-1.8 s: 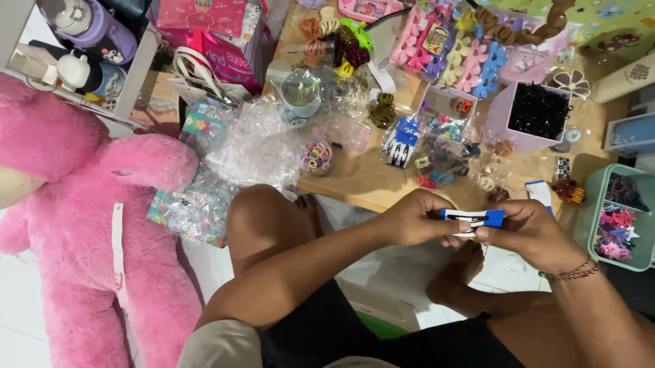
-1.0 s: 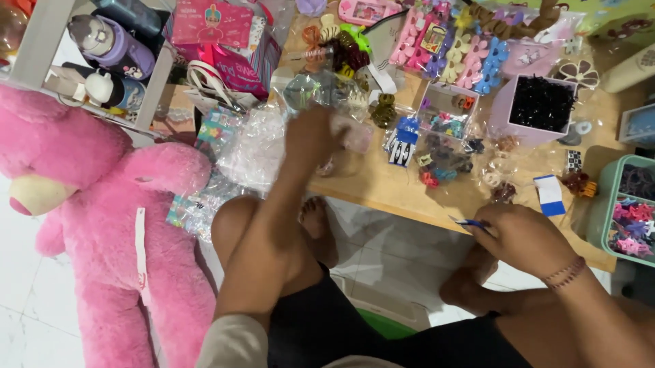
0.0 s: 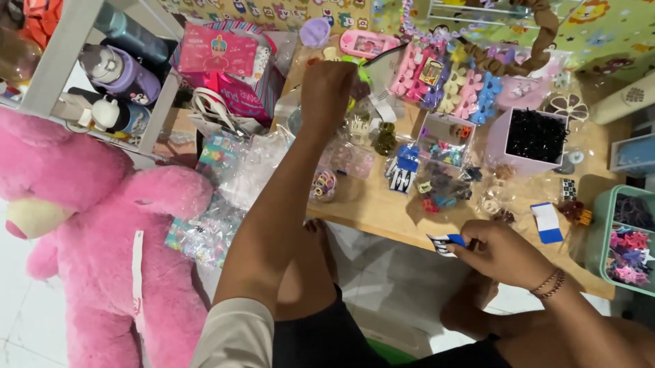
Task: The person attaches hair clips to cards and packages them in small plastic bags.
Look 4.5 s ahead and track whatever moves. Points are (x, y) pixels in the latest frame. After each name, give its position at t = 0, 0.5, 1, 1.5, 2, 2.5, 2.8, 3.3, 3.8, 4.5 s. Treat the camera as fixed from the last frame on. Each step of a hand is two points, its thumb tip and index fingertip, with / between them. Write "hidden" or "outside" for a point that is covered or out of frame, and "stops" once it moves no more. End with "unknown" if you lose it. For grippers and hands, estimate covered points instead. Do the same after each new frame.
blue and white card with black hair clips: (447, 244) (453, 225) (477, 232) (474, 237) (457, 244) (451, 237) (446, 238) (471, 196) (477, 218) (488, 255)
bunch of clear plastic bags: hidden hidden hidden hidden hidden (244, 144) (228, 142) (235, 99) (423, 174) (442, 191)
clear plastic sleeve: (343, 74) (349, 52) (441, 177) (315, 83) (311, 108) stops
left hand: (348, 69)/(347, 91) (326, 53)/(333, 57) (428, 168)/(430, 167) (296, 77)/(298, 98) (249, 149)/(239, 119) (232, 124)/(236, 122) (201, 126)/(209, 115) (221, 106)/(217, 94) (387, 162)/(390, 142) (418, 223)/(410, 140)
right hand: (452, 249)/(477, 256) (461, 232)/(467, 238) (490, 234)/(471, 221) (485, 236)/(473, 227) (467, 241)/(452, 234) (461, 236)/(448, 228) (456, 237)/(444, 232) (486, 197)/(487, 186) (464, 211)/(448, 208) (468, 213)/(468, 229)

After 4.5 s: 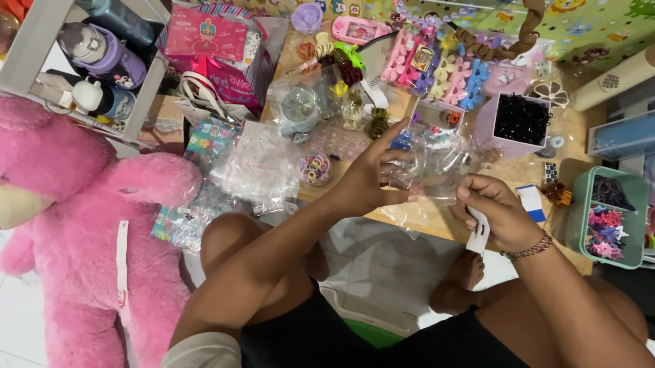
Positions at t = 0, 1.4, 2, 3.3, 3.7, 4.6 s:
blue and white card with black hair clips: (478, 230) (484, 204) (490, 198) (515, 215) (484, 209) (493, 229)
bunch of clear plastic bags: (435, 169) (432, 166) (437, 176) (424, 198) (417, 220) (420, 214)
left hand: (412, 198)/(404, 118) (406, 187)/(397, 124) (419, 194)/(410, 131) (411, 177)/(402, 189) (423, 193)/(414, 205) (409, 178)/(402, 194)
right hand: (459, 190)/(459, 205) (447, 181)/(449, 181) (463, 175)/(459, 187) (534, 213)/(506, 165) (440, 208)/(443, 196) (499, 197)/(497, 201)

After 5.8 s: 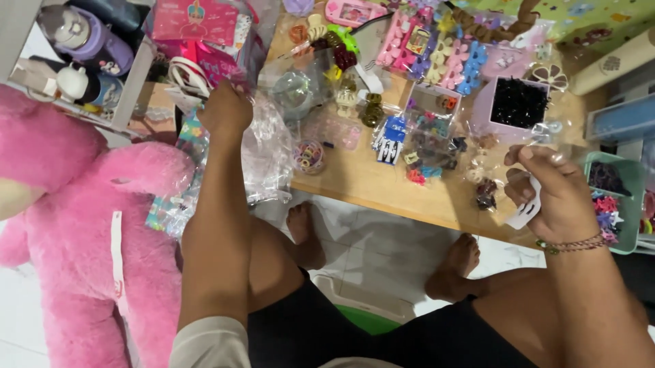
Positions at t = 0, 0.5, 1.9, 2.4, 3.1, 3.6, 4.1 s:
blue and white card with black hair clips: (526, 206) hidden (501, 179) (485, 173) (467, 184) (457, 187) (458, 182)
small clear plastic bag: (542, 153) (469, 162) (431, 183) (452, 193) (458, 196) (451, 198) (451, 191)
bunch of clear plastic bags: (281, 92) (303, 83) stops
left hand: (236, 89)/(234, 92) (409, 133)/(425, 142) (443, 183)/(437, 154) (455, 202)/(463, 164) (453, 203)/(463, 162) (450, 185)/(454, 151) (440, 174)/(440, 164)
right hand: (522, 152)/(520, 163) (487, 164)/(480, 158) (498, 168)/(505, 154) (487, 152)/(503, 143) (460, 173)/(489, 151) (462, 174)/(472, 154) (479, 162)/(483, 156)

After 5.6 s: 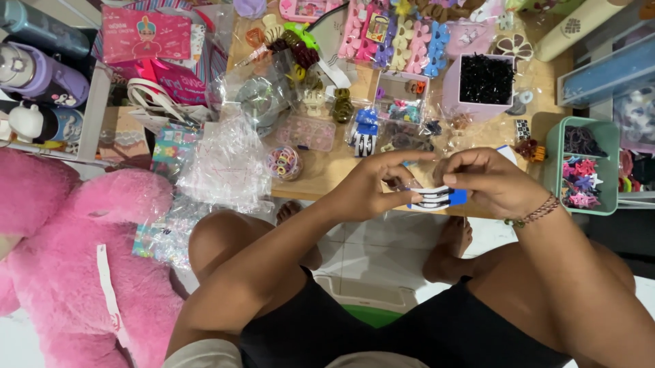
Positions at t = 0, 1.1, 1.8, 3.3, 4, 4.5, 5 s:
blue and white card with black hair clips: (437, 197) (435, 170) (417, 175) (410, 185) (364, 136) (364, 138) (362, 146)
small clear plastic bag: (435, 190) (435, 169) (417, 175) (410, 188) (364, 138) (364, 140) (362, 147)
left hand: (422, 196)/(439, 154) (412, 173)/(414, 132) (410, 162)/(413, 186) (418, 199)/(414, 187) (367, 154)/(355, 144) (366, 149)/(358, 116) (247, 117)/(253, 93)
right hand: (437, 175)/(443, 182) (490, 139)/(467, 152) (436, 162)/(432, 160) (418, 188)/(417, 172) (429, 202)/(424, 183) (430, 210)/(424, 182) (425, 209)/(419, 180)

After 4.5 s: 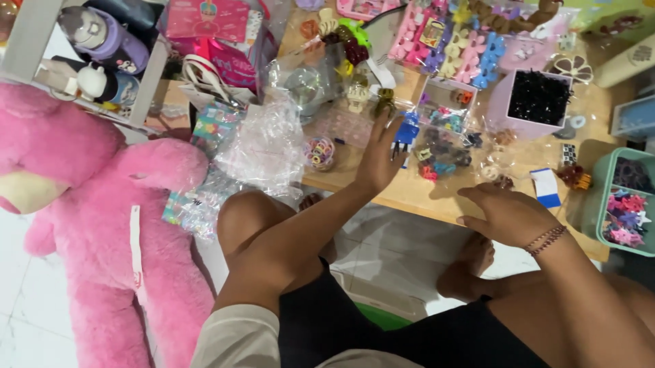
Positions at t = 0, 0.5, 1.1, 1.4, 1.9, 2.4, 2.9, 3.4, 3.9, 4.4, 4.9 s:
bunch of clear plastic bags: (303, 77) (303, 77) (300, 77) (278, 82) (289, 87) (448, 164) (442, 174) (421, 188) (302, 112) (309, 76) (310, 77)
small clear plastic bag: hidden hidden hidden hidden hidden hidden hidden (301, 66) (217, 59) (229, 52) (332, 71)
left hand: (405, 151)/(404, 116) (298, 101)/(309, 79) (300, 91)/(276, 65) (272, 74)/(259, 51) (258, 57)/(254, 50) (418, 137)/(402, 139) (413, 127)/(398, 128) (321, 72)/(308, 78) (194, 48)/(186, 38) (220, 36)/(223, 38) (321, 47)/(324, 56)
right hand: (462, 220)/(460, 192) (457, 218)/(454, 189) (442, 213)/(440, 188) (443, 213)/(442, 189) (432, 188)/(431, 161) (449, 198)/(436, 138) (436, 173)/(441, 165) (422, 189)/(432, 175) (305, 132)/(308, 131) (281, 125)/(282, 96) (388, 194)/(384, 179)

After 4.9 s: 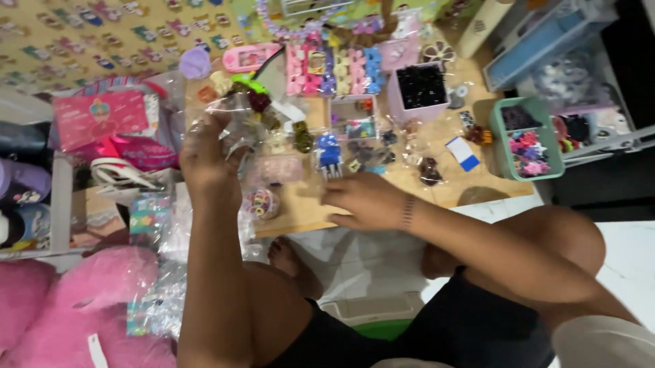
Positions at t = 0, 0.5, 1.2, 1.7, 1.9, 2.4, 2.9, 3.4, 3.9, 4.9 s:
small clear plastic bag: (230, 133) (337, 125) (364, 206) (373, 208) (377, 208) (381, 207) (381, 204) (382, 205) stops
left hand: (210, 117)/(217, 123) (355, 124)/(354, 125) (368, 210)/(372, 198) (377, 214)/(381, 199) (377, 211)/(382, 197) (382, 210)/(385, 199) stops
right hand: (331, 217)/(323, 205) (573, 144)/(563, 130) (522, 163)/(532, 154) (545, 146)/(567, 146) (551, 138)/(570, 148) (519, 169)/(537, 155) (541, 144)/(542, 146) (561, 139)/(548, 142) (515, 174)/(519, 143) (556, 163)/(541, 163)

